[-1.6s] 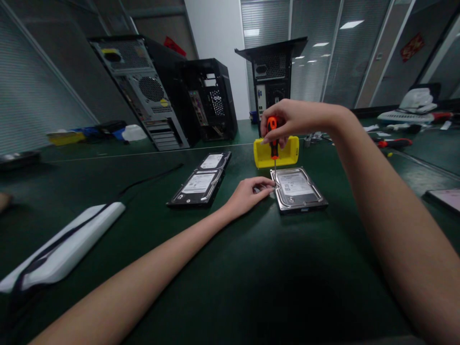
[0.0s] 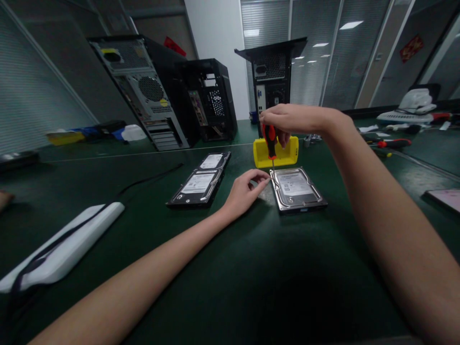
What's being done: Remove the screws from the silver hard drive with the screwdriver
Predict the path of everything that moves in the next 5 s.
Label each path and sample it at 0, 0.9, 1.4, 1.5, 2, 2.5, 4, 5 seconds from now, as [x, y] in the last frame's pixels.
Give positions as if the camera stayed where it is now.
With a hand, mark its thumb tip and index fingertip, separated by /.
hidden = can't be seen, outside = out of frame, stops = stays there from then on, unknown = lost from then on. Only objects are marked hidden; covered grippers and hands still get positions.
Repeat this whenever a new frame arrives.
left hand: [269, 181]/[272, 180] [272, 188]/[275, 186] stops
right hand: [256, 121]/[263, 136] [255, 131]/[263, 138] [257, 130]/[266, 139] [256, 131]/[270, 140] [259, 122]/[276, 139] [261, 132]/[271, 139] [255, 135]/[272, 143] [254, 133]/[271, 143]

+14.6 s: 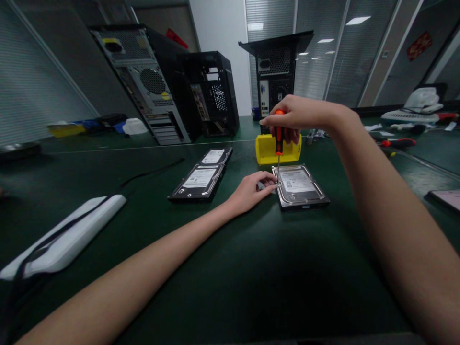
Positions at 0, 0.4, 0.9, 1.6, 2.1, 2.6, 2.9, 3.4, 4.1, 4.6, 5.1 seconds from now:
right hand: [261, 127]/[273, 137] [263, 130]/[268, 136] [259, 132]/[268, 136] [268, 123]/[265, 134] [263, 125]/[263, 133] [263, 125]/[265, 133] stops

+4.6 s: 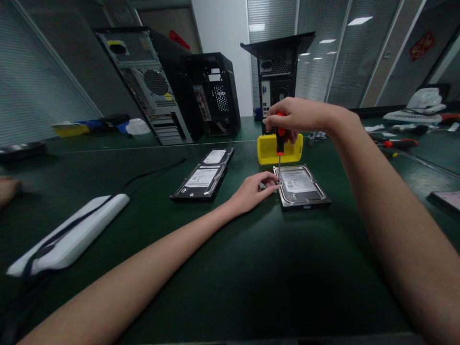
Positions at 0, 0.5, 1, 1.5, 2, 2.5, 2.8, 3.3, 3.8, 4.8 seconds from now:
orange and black screwdriver: [280, 148] [280, 148] [280, 148] [279, 149] [284, 130] [325, 91] [338, 85] [338, 86] [329, 94] [314, 121]
left hand: [279, 187]/[281, 183] [279, 187]/[281, 183] [279, 187]/[281, 183] [280, 188]/[281, 183] [277, 187]/[280, 183] [273, 193]/[276, 181] [269, 187]/[273, 181] [267, 183]/[264, 171] [270, 174]/[271, 171] [283, 200]/[287, 184]
right hand: [266, 125]/[269, 133] [265, 125]/[269, 132] [265, 125]/[270, 132] [264, 127]/[274, 137] [276, 99]/[281, 114] [344, 49]/[333, 76] [363, 40]/[348, 65] [364, 39]/[349, 66] [348, 53]/[340, 79] [316, 91]/[313, 106]

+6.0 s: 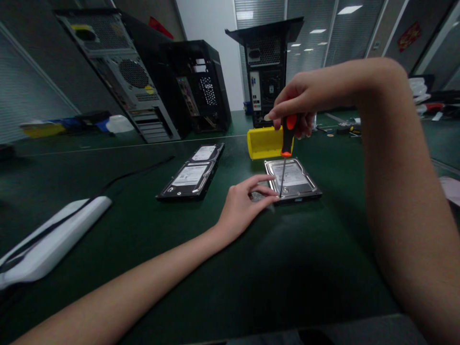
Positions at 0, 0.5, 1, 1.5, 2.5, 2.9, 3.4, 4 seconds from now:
orange and black screwdriver: [287, 148] [279, 148] [280, 150] stops
left hand: [278, 197]/[275, 179] [281, 197]/[274, 175] [282, 197]/[269, 168] [280, 194]/[267, 168] [285, 197]/[270, 168] [284, 201]/[272, 170] stops
right hand: [269, 123]/[277, 131] [265, 122]/[271, 131] [261, 127]/[270, 133] [260, 127]/[271, 133] [262, 145]/[270, 141] [266, 151]/[275, 137] [265, 146]/[275, 136] [267, 146]/[278, 135]

